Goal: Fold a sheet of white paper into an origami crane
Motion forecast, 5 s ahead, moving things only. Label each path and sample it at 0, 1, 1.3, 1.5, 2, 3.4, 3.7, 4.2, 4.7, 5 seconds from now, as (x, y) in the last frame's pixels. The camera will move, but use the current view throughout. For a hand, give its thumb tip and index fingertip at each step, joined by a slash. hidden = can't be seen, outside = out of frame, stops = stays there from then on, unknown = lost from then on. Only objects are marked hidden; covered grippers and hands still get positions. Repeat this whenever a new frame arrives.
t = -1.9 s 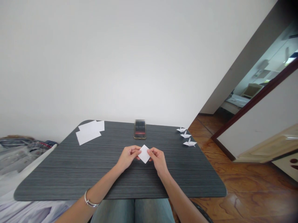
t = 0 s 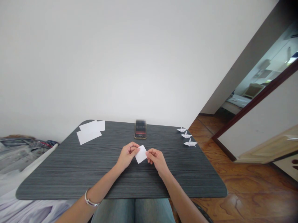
left hand: (141, 149)/(139, 149) (143, 153)/(144, 153) (143, 153)/(143, 149) (144, 153)/(141, 151) (143, 153)/(143, 149) (143, 153)/(143, 152) stops

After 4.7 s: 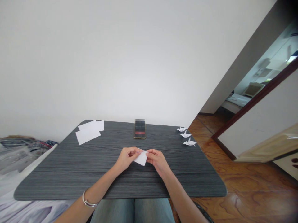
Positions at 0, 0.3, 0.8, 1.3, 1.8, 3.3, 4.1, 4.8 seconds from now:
folded white paper square: (141, 158) (142, 157) (142, 157) (142, 157) (142, 157) (140, 154) (143, 151) (143, 156)
left hand: (141, 153)/(143, 153) (141, 153)/(143, 154) (140, 153)/(143, 154) (140, 153)/(143, 153) (140, 153)/(143, 155) (139, 149)/(136, 148) (141, 152)/(142, 153) (142, 153)/(146, 150)
right hand: (146, 153)/(146, 153) (147, 153)/(147, 155) (148, 152)/(148, 154) (152, 149)/(149, 150) (146, 151)/(145, 157) stops

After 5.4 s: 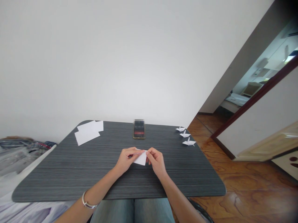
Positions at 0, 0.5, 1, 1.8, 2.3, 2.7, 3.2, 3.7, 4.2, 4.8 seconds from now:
left hand: (141, 154)/(145, 152) (141, 155)/(145, 153) (141, 155)/(145, 154) (141, 156)/(145, 155) (139, 152)/(142, 153) (140, 154)/(141, 155) (140, 152)/(139, 152) (140, 150)/(138, 155) (140, 151)/(138, 155) (138, 149)/(138, 148)

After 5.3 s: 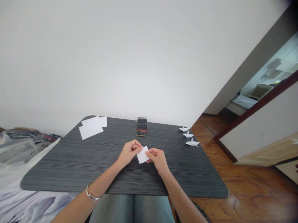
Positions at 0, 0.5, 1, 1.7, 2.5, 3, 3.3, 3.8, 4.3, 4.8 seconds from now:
left hand: (143, 147)/(141, 149) (142, 148)/(141, 146) (141, 147)/(140, 146) (142, 147)/(139, 146) (141, 145)/(140, 148) (144, 151)/(143, 146) (145, 153)/(146, 146) (146, 154)/(146, 147) (145, 151)/(145, 148) (145, 151)/(143, 155)

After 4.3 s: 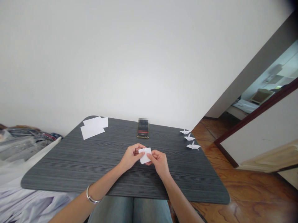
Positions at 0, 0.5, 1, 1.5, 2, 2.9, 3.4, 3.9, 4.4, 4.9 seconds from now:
left hand: (146, 153)/(147, 150) (147, 153)/(144, 157) (145, 150)/(144, 157) (145, 150)/(142, 156) (146, 151)/(143, 156) (146, 151)/(141, 147) (146, 153)/(145, 152) (147, 152)/(144, 155) (149, 156)/(148, 158) (148, 157)/(146, 161)

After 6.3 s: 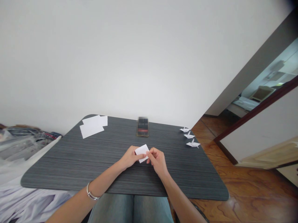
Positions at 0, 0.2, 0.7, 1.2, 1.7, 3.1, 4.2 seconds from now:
folded white paper square: (142, 153) (143, 152) (146, 150) (147, 149) (144, 150) (145, 150) (146, 154)
left hand: (147, 155)/(146, 158) (147, 155)/(147, 158) (147, 157)/(148, 159) (145, 160)/(150, 157) (148, 156)/(146, 161) (144, 150)/(144, 144) (145, 151)/(147, 150)
right hand: (147, 151)/(149, 158) (147, 151)/(149, 157) (150, 149)/(152, 155) (152, 148)/(152, 154) (146, 151)/(150, 156) (148, 151)/(150, 148) (150, 151)/(149, 150)

